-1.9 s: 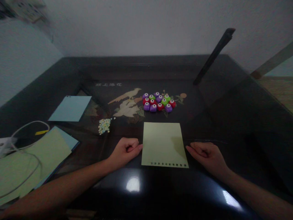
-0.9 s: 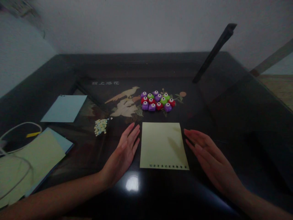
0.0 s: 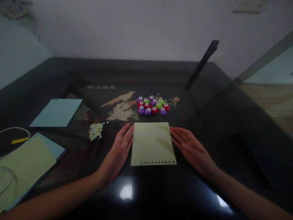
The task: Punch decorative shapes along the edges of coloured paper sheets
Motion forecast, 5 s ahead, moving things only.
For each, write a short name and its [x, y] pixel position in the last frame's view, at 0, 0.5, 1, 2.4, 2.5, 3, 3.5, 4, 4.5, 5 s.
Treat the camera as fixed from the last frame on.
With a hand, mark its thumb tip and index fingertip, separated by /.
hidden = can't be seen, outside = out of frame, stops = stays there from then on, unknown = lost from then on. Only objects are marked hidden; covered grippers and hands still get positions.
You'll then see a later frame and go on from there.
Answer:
left hand: [127, 139]/[128, 124] [126, 139]/[119, 150] [131, 143]/[115, 151] [130, 149]/[114, 157] stops
right hand: [181, 143]/[176, 130] [181, 144]/[198, 153] [175, 148]/[192, 154] [177, 147]/[192, 156] stops

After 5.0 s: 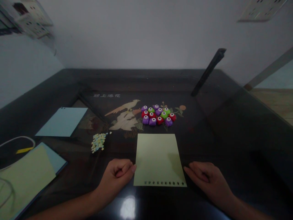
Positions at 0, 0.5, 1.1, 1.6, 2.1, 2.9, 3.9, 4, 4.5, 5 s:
light green paper sheet with punched edge: [158, 158] [158, 158] [158, 158] [158, 158] [158, 158] [158, 158] [159, 140] [160, 141] [163, 137] [163, 137]
left hand: [134, 166]/[116, 176] [135, 166]/[117, 176] [135, 165]/[118, 177] [142, 152]/[147, 141] [144, 147]/[145, 131] [144, 148]/[146, 133] [139, 134]/[136, 134] [140, 134]/[138, 132] [149, 154]/[144, 162] [151, 156]/[143, 164]
right hand: [187, 167]/[206, 180] [187, 167]/[207, 181] [186, 164]/[204, 177] [186, 151]/[191, 154] [171, 144]/[170, 131] [171, 145]/[169, 133] [175, 146]/[174, 145] [175, 146]/[175, 145] [180, 141]/[179, 141] [191, 131]/[183, 138]

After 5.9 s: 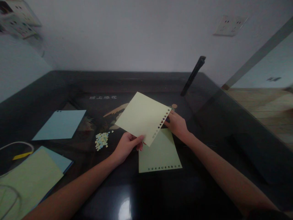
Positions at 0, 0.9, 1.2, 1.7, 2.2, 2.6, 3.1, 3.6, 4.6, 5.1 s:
light green paper sheet with punched edge: [144, 117] [151, 123] [147, 123] [172, 108] [169, 110] [170, 110] [171, 110] [169, 113] stops
left hand: [145, 136]/[142, 148] [149, 144]/[144, 155] [146, 143]/[142, 153] [170, 131]/[165, 141] [171, 131]/[169, 140] [171, 132]/[169, 141] [171, 133]/[169, 142] [173, 137]/[170, 145] stops
right hand: [163, 120]/[163, 116] [182, 137]/[180, 136] [178, 141]/[177, 137] [185, 142]/[184, 132] [185, 139]/[181, 133] [183, 140]/[180, 134] [182, 142]/[181, 134] [182, 142]/[181, 134] [180, 140]/[179, 134] [180, 139]/[180, 135]

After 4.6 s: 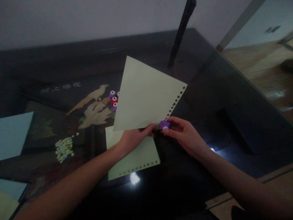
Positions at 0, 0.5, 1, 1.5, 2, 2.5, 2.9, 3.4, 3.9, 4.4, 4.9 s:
light green paper sheet with punched edge: [146, 97] [147, 96] [147, 96] [148, 96] [150, 96] [148, 95] [148, 94] [147, 96] [142, 94] [137, 93] [144, 91]
purple craft punch: [165, 126] [164, 126] [164, 126] [165, 126] [165, 126] [165, 126] [164, 125] [164, 126] [166, 125] [170, 123] [171, 121]
left hand: [153, 125]/[152, 136] [153, 124]/[152, 135] [154, 125]/[152, 136] [154, 125]/[151, 136] [155, 126]/[152, 138] [155, 127]/[152, 138] [152, 124]/[151, 136] [153, 124]/[151, 137] [151, 122]/[150, 136] stops
right hand: [161, 131]/[162, 121] [161, 129]/[163, 122] [161, 129]/[161, 123] [161, 129]/[162, 124] [161, 129]/[162, 124] [162, 129]/[162, 123] [161, 129]/[162, 122] [161, 131]/[161, 122] [163, 129]/[162, 121] [173, 117]/[165, 122] [175, 114]/[167, 123]

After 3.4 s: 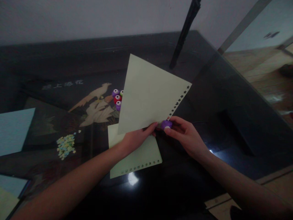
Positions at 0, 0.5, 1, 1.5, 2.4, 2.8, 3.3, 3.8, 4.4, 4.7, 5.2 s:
light green paper sheet with punched edge: [150, 95] [145, 94] [142, 92] [148, 90] [142, 90] [142, 93] [125, 90] [126, 89] [137, 94] [145, 97] [164, 106]
purple craft punch: [167, 125] [169, 125] [173, 122] [174, 121] [174, 117] [185, 109] [173, 86] [167, 86] hidden hidden hidden
left hand: [155, 123]/[153, 136] [154, 121]/[153, 135] [153, 119]/[151, 133] [155, 120]/[154, 132] [152, 118]/[153, 129] [153, 118]/[153, 132] [147, 110]/[150, 123] [142, 108]/[144, 118] [146, 112]/[146, 122] [150, 115]/[148, 127] [152, 119]/[149, 120]
right hand: [164, 130]/[164, 122] [166, 129]/[165, 121] [177, 117]/[167, 122] [178, 114]/[170, 123] [177, 114]/[171, 110] [181, 113]/[181, 103] [171, 88]/[171, 85] [166, 88]/[164, 86] [168, 89]/[164, 83] [182, 76]/[174, 79] [180, 97]/[179, 100]

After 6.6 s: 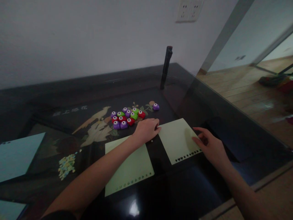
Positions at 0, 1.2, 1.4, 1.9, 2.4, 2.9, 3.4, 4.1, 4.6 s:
light green paper sheet with punched edge: [128, 164] [128, 164] [128, 164] [128, 164] [128, 164] [128, 164] [127, 160] [123, 151] [120, 142]
left hand: [159, 128]/[157, 128] [160, 127]/[157, 126] [160, 127]/[157, 125] [137, 122]/[138, 119] [114, 151]/[114, 139] [115, 152]/[115, 140] [115, 152]/[114, 143] [110, 150]/[115, 149] [106, 148]/[109, 150]
right hand: [194, 137]/[193, 130] [193, 137]/[191, 135] [193, 137]/[190, 134] [188, 132]/[184, 131] [138, 144]/[135, 131] [139, 144]/[136, 133] [143, 140]/[137, 136] [141, 128]/[143, 124] [135, 144]/[136, 144]

